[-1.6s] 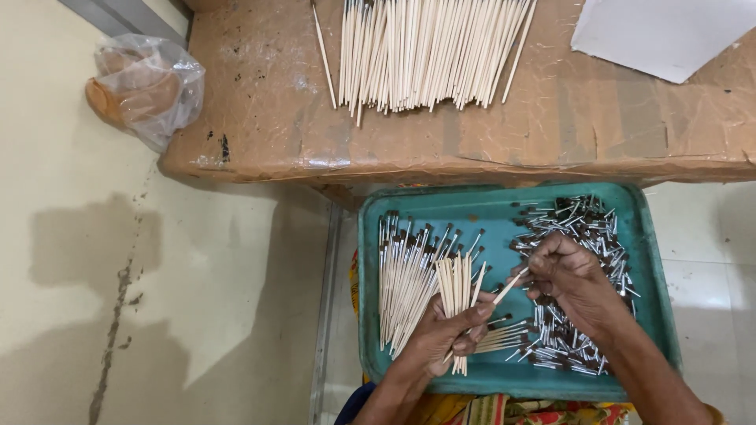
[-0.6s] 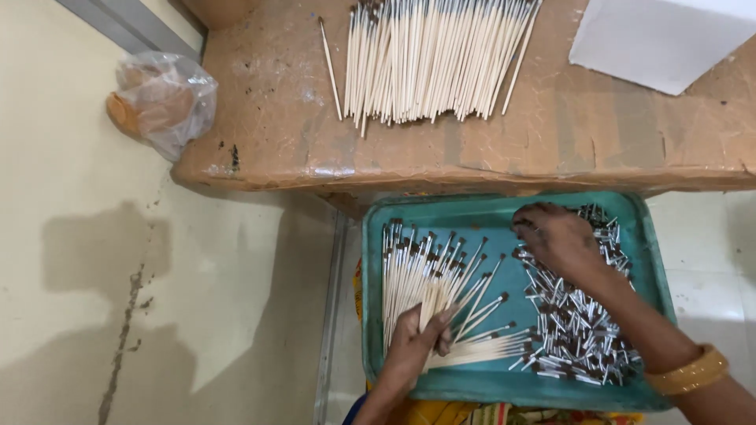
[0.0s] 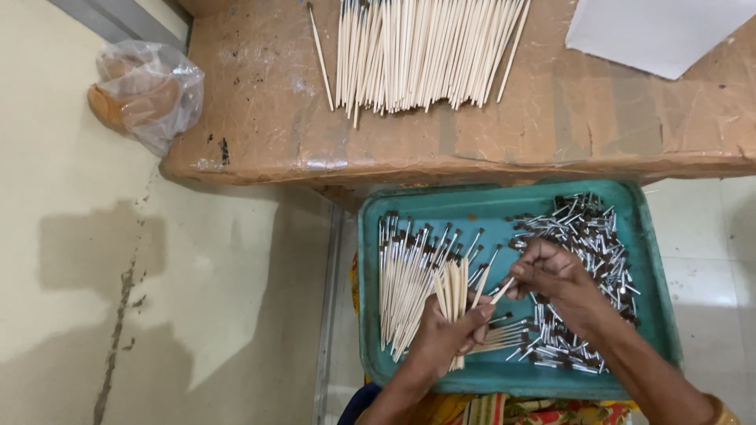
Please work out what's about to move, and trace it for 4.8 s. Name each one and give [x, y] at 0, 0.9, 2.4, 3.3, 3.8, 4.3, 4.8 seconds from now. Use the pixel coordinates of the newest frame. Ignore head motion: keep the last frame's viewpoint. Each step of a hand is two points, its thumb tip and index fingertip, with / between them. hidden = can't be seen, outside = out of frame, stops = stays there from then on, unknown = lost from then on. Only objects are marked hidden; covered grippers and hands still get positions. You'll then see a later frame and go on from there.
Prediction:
bunch of bare wooden brush handles: [455, 307] [448, 306] [431, 301] [444, 304] [463, 308] [424, 305] [448, 305]
left hand: [489, 311]/[488, 304] [475, 310]/[480, 303] [435, 316]/[441, 312] [467, 316]/[470, 298] [487, 314]/[497, 305] [437, 314]/[442, 314] [473, 302]/[485, 293]
right hand: [519, 267]/[521, 274] [539, 240]/[536, 237] [523, 234]/[519, 220] [544, 231]/[545, 220] [533, 267]/[530, 274] [518, 240]/[521, 219] [519, 253]/[519, 257]

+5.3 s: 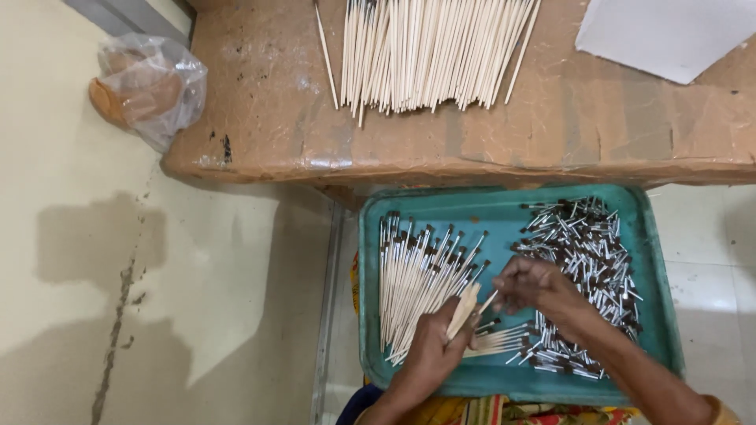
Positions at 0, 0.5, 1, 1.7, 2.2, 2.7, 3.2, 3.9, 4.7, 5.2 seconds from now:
bunch of bare wooden brush handles: [463, 312] [423, 308] [457, 310] [472, 319] [418, 308] [455, 305] [473, 316] [446, 307] stops
left hand: [471, 325]/[475, 312] [433, 317]/[445, 310] [488, 315]/[493, 292] [476, 327]/[482, 317] [431, 319]/[440, 320] [482, 307]/[492, 296] [468, 324]/[480, 299] [471, 305]/[479, 294] [432, 319]/[431, 296] [466, 310]/[473, 296]
right hand: [503, 277]/[502, 284] [532, 232]/[525, 220] [532, 261]/[524, 263] [514, 284]/[514, 291] [557, 228]/[544, 217] [536, 256]/[533, 260] [504, 276]/[507, 284] [517, 252]/[514, 254] [537, 234]/[526, 226] [547, 231]/[547, 220]

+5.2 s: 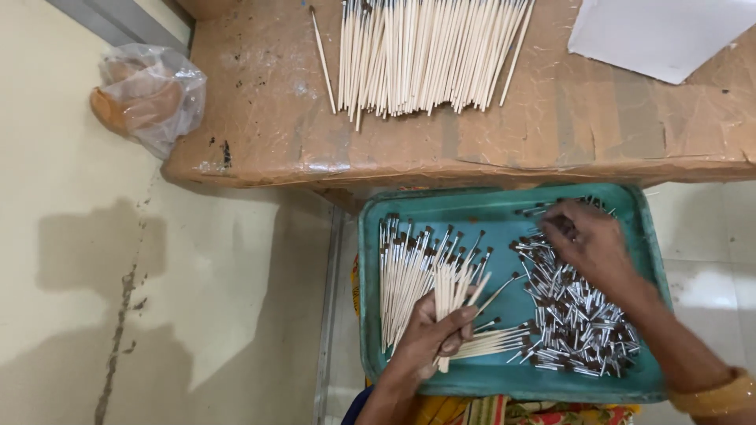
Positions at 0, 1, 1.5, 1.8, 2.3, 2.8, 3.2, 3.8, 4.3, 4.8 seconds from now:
bunch of bare wooden brush handles: [446, 307] [435, 304] [466, 306] [463, 304] [442, 307] [459, 308] [464, 310] [488, 318] [423, 313] [449, 313]
left hand: [469, 308]/[475, 294] [444, 319]/[450, 312] [491, 306]/[503, 297] [495, 303]/[498, 298] [449, 313]/[460, 308] [485, 304]/[493, 294] [481, 318]/[488, 305] [495, 326]/[504, 313] [440, 316]/[451, 312] [463, 318]/[467, 300]
right hand: [547, 230]/[548, 219] [556, 224]/[544, 212] [537, 254]/[535, 260] [527, 267]/[528, 274] [537, 223]/[530, 214] [531, 258]/[531, 263] [511, 278]/[508, 286] [509, 357]/[503, 349] [540, 265]/[535, 250] [539, 239]/[534, 229]

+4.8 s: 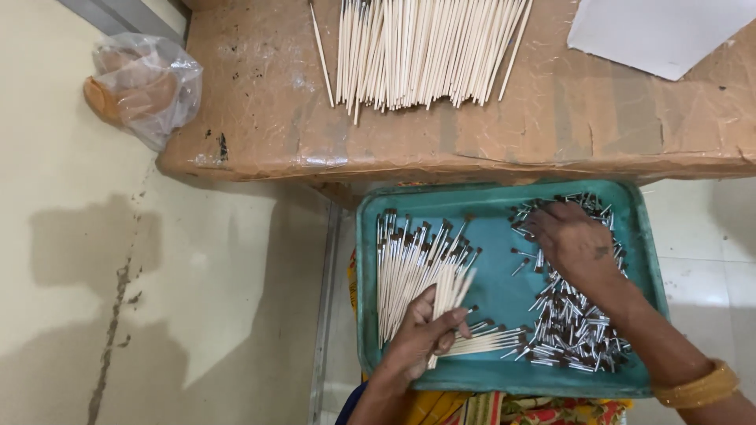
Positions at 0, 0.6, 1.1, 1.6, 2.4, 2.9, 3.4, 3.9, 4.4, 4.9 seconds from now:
bunch of bare wooden brush handles: [446, 305] [451, 307] [453, 306] [457, 316] [444, 307] [467, 318] [445, 311] [452, 311] [452, 299] [452, 314]
left hand: [461, 310]/[464, 292] [479, 305]/[485, 301] [479, 309]/[487, 300] [445, 321]/[453, 304] [477, 311]/[483, 307] [454, 330]/[465, 310] [467, 315]/[470, 304] [487, 318]/[493, 311] [463, 310]/[471, 305] [472, 308]/[485, 300]
right hand: [537, 232]/[532, 222] [522, 265]/[522, 272] [536, 264]/[534, 271] [527, 294]/[515, 275] [532, 265]/[526, 268] [516, 287]/[514, 285] [516, 266]/[512, 265] [520, 279]/[520, 285] [544, 245]/[532, 224] [530, 259]/[525, 259]

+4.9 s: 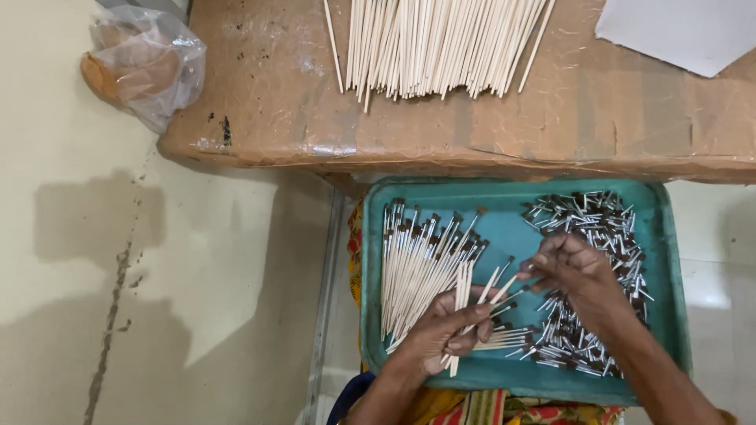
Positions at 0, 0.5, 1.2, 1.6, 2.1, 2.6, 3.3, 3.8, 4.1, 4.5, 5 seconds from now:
bunch of bare wooden brush handles: [461, 312] [480, 297] [444, 299] [443, 301] [458, 308] [463, 309] [460, 306] [466, 305] [429, 307] [446, 312] [491, 319]
left hand: [482, 307]/[496, 300] [498, 308]/[503, 300] [453, 308]/[454, 289] [460, 312]/[460, 296] [476, 308]/[493, 302] [453, 313]/[461, 295] [470, 305]/[483, 300] [484, 314]/[489, 314] [442, 309]/[451, 310] [456, 315]/[459, 296] [500, 310]/[519, 303]
right hand: [544, 259]/[539, 257] [530, 269]/[529, 274] [534, 234]/[529, 216] [541, 227]/[535, 217] [529, 260]/[523, 262] [513, 250]/[511, 247] [521, 254]/[516, 254] [510, 278]/[511, 285] [546, 240]/[528, 220] [547, 227]/[537, 212] [556, 256]/[550, 252]

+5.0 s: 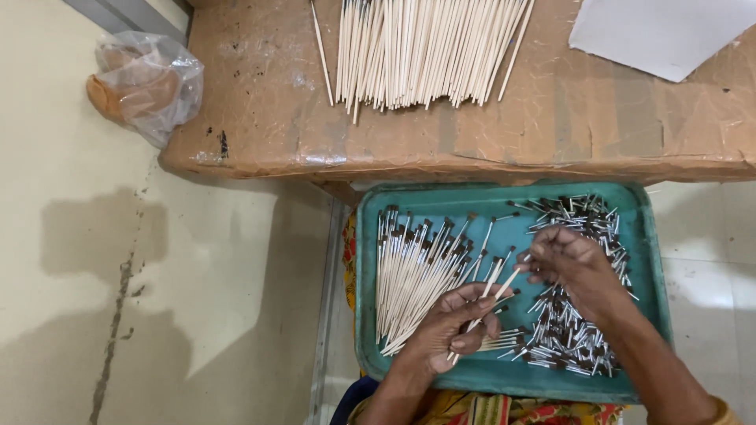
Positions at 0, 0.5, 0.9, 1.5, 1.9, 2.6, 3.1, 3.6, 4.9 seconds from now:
bunch of bare wooden brush handles: [478, 309] [479, 303] [422, 301] [454, 312] [462, 300] [460, 305] hidden hidden hidden
bunch of assembled paintbrushes: [416, 276] [416, 276] [416, 276] [416, 276] [416, 276] [416, 276] [417, 275] [414, 261] [430, 286]
left hand: [486, 300]/[505, 293] [488, 306]/[491, 307] [424, 307]/[426, 292] [447, 309]/[461, 302] [459, 309]/[464, 300] [450, 312]/[456, 293] [430, 272]/[372, 225] [445, 295]/[406, 229] [447, 281]/[423, 259]
right hand: [539, 248]/[533, 244] [513, 264]/[515, 272] [522, 221]/[511, 210] [502, 255]/[497, 259] [488, 260]/[488, 265] [480, 268]/[480, 271] [475, 312]/[459, 282] [443, 238]/[443, 222] [449, 286]/[443, 270]

